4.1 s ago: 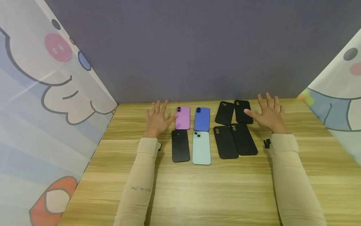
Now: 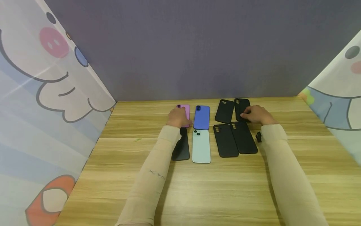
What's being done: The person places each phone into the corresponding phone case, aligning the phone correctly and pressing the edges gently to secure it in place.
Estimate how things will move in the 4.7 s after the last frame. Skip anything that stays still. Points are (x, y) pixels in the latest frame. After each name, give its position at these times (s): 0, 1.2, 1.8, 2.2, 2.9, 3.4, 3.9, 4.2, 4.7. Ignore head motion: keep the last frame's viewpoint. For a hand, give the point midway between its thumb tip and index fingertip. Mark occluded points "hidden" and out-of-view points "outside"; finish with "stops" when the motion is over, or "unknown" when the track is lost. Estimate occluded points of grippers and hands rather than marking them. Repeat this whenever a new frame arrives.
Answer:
left hand: (188, 118) (183, 116) (183, 116) (181, 118) (173, 118) stops
right hand: (246, 114) (243, 116) (246, 109) (244, 112) (248, 109) stops

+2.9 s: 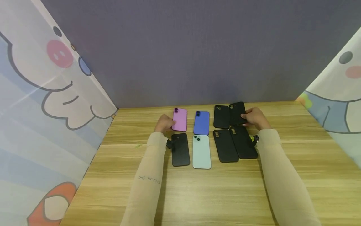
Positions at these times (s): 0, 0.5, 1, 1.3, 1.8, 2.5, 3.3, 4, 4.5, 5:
pink phone: (180, 119) (179, 120) (179, 119) (179, 119) (179, 118) (182, 115) (185, 114) (187, 114) (189, 113) (191, 112)
black phone case: (238, 114) (239, 112) (238, 112) (238, 110) (236, 110) (234, 109) (232, 109) (230, 107) (228, 106) (224, 106)
left hand: (173, 123) (172, 122) (172, 122) (172, 122) (172, 121) (176, 118) (179, 117) (182, 118) (184, 117) (186, 117)
right hand: (246, 114) (247, 113) (246, 112) (246, 111) (245, 111) (242, 111) (240, 110) (238, 108) (236, 108) (233, 108)

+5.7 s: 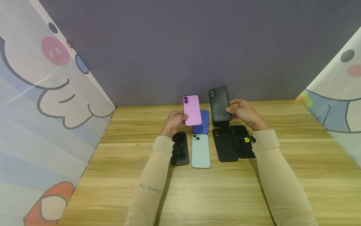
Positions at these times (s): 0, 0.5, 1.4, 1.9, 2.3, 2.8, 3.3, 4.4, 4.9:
black phone case: (220, 104) (218, 105) (215, 105) (213, 107) (212, 108) (211, 108) stops
left hand: (188, 115) (189, 115) (193, 116) (194, 116) (194, 116) (196, 115) stops
right hand: (229, 106) (227, 106) (224, 107) (222, 108) (221, 109) (220, 108) (220, 109) stops

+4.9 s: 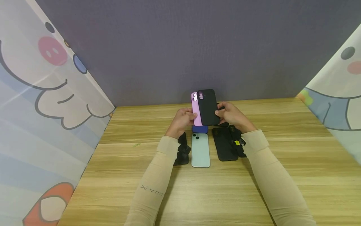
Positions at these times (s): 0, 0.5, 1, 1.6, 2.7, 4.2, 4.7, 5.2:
pink phone: (196, 109) (196, 109) (196, 109) (196, 110) (203, 110) stops

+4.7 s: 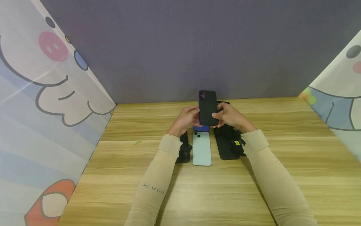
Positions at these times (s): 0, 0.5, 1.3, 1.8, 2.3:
left hand: (202, 110) (205, 112) (206, 114) (206, 116) (208, 118)
right hand: (215, 111) (215, 112) (215, 112) (216, 112) (224, 103)

